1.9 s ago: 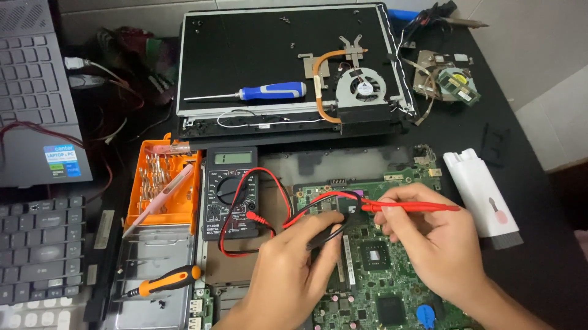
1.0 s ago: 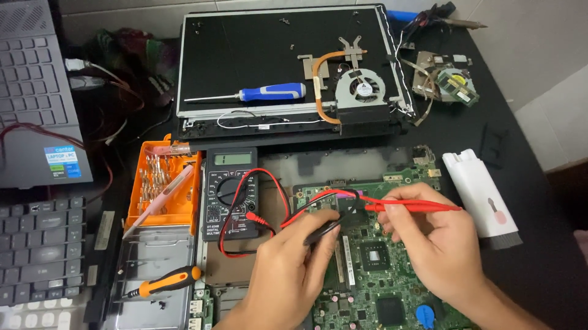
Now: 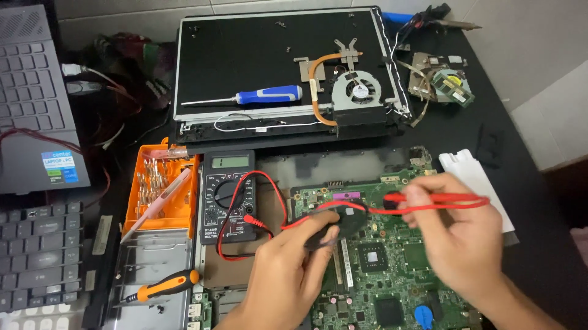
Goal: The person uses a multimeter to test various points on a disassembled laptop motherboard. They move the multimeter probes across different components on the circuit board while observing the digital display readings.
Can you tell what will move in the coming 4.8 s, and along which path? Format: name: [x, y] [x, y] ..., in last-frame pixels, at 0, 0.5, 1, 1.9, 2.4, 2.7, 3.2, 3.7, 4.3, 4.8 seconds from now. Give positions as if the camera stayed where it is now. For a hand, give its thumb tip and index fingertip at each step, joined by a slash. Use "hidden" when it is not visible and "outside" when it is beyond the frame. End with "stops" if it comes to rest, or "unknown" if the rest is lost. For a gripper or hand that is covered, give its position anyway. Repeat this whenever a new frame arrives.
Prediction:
red multimeter probe: [430, 198] [418, 201] [417, 203] [417, 202] [416, 202] [416, 201] [416, 201] [417, 201] [418, 208] [414, 210]
black multimeter probe: [322, 237] [327, 240] [334, 243] [339, 241] [339, 244] [338, 244] [339, 245] [338, 245] [338, 251] [337, 253]
left hand: [332, 240]/[337, 222] [340, 241]/[346, 225] [350, 239]/[353, 222] [354, 240]/[355, 224] [353, 241]/[358, 226] [348, 242]/[356, 225] [346, 241]/[357, 227] [350, 242]/[356, 226] [353, 248]/[358, 244] [355, 248]/[359, 245]
right hand: [412, 194]/[403, 198] [402, 198]/[392, 204] [398, 202]/[391, 203] [398, 201]/[389, 201] [398, 200]/[391, 206] [397, 200]/[390, 204] [397, 200]/[390, 203] [401, 199]/[393, 201] [401, 203]/[401, 226] [397, 206]/[397, 224]

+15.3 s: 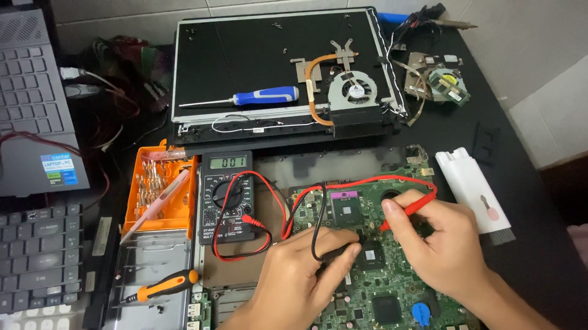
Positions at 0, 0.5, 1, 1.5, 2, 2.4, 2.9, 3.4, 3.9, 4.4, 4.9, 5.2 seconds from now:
red multimeter probe: [409, 210] [411, 208] [444, 218] [436, 219] [435, 219] [434, 219] [434, 219] [434, 219] [433, 218] [434, 219] [418, 255] [409, 259]
black multimeter probe: [336, 252] [336, 252] [340, 258] [355, 281] [354, 283] [353, 282] [353, 282] [352, 282] [351, 281] [347, 280] [338, 282] [337, 280]
left hand: [354, 249]/[356, 242] [353, 248]/[357, 243] [358, 254]/[360, 250] [380, 275]/[383, 261] [378, 276]/[386, 263] [377, 275]/[385, 263] [377, 276]/[384, 262] [377, 275]/[384, 262] [376, 274]/[384, 262] [372, 272]/[376, 264] [362, 275]/[358, 281] [360, 273]/[357, 279]
right hand: [391, 205]/[393, 225] [392, 203]/[396, 231] [426, 212]/[418, 232] [421, 216]/[414, 234] [418, 216]/[414, 238] [417, 215]/[416, 241] [416, 216]/[415, 242] [415, 215]/[413, 239] [412, 216]/[410, 231] [414, 216]/[415, 237] [389, 253]/[396, 266] [379, 258]/[389, 272]

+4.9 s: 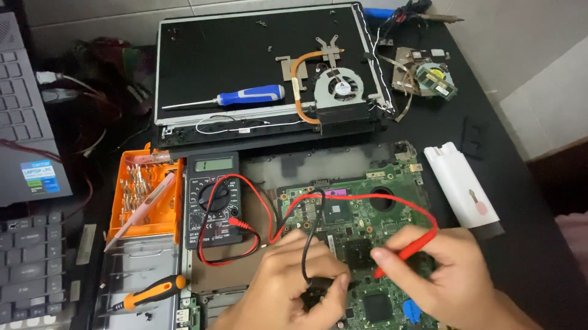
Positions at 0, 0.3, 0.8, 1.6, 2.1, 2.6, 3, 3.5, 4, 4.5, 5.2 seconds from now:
red multimeter probe: [407, 251] [398, 256] [395, 255] [394, 254] [392, 254] [393, 254] [394, 254] [392, 254] [392, 254] [397, 256] [383, 271]
black multimeter probe: [325, 282] [325, 280] [328, 287] [330, 288] [330, 289] [330, 289] [330, 289] [330, 287] [328, 286] [326, 282] [301, 285]
left hand: [349, 275]/[347, 281] [347, 272]/[345, 278] [352, 275]/[350, 280] [354, 277]/[353, 283] [354, 276]/[353, 281] [354, 277]/[354, 281] [355, 276]/[354, 281] [353, 275]/[353, 282] [352, 275]/[352, 279] [348, 278]/[345, 283] [324, 282]/[322, 289]
right hand: [377, 251]/[385, 264] [369, 256]/[379, 270] [366, 257]/[376, 266] [366, 257]/[374, 264] [365, 258]/[374, 263] [365, 258]/[373, 264] [365, 258]/[373, 264] [365, 258]/[373, 265] [364, 258]/[374, 265] [368, 259]/[375, 276] [354, 274]/[361, 291]

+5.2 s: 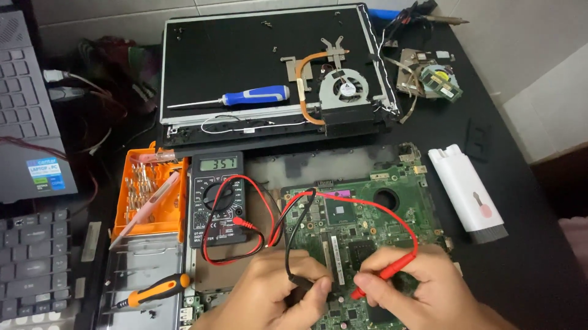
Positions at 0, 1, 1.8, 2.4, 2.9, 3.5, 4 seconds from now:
red multimeter probe: [388, 272] [380, 287] [383, 289] [383, 291] [384, 293] [382, 292] [385, 306]
black multimeter probe: [307, 285] [307, 288] [307, 295] [310, 297] [309, 295] [309, 294] [309, 311]
left hand: [330, 283]/[328, 289] [330, 284]/[327, 294] [330, 287]/[324, 294] [331, 288]/[320, 298] [331, 287]/[319, 298] [330, 288]/[322, 295] [334, 305]/[325, 312]
right hand: [359, 275]/[365, 292] [346, 297]/[353, 296] [350, 299]/[352, 297] [350, 295]/[358, 297] [347, 301]/[356, 299] [346, 300]/[355, 300] [350, 321]/[363, 318]

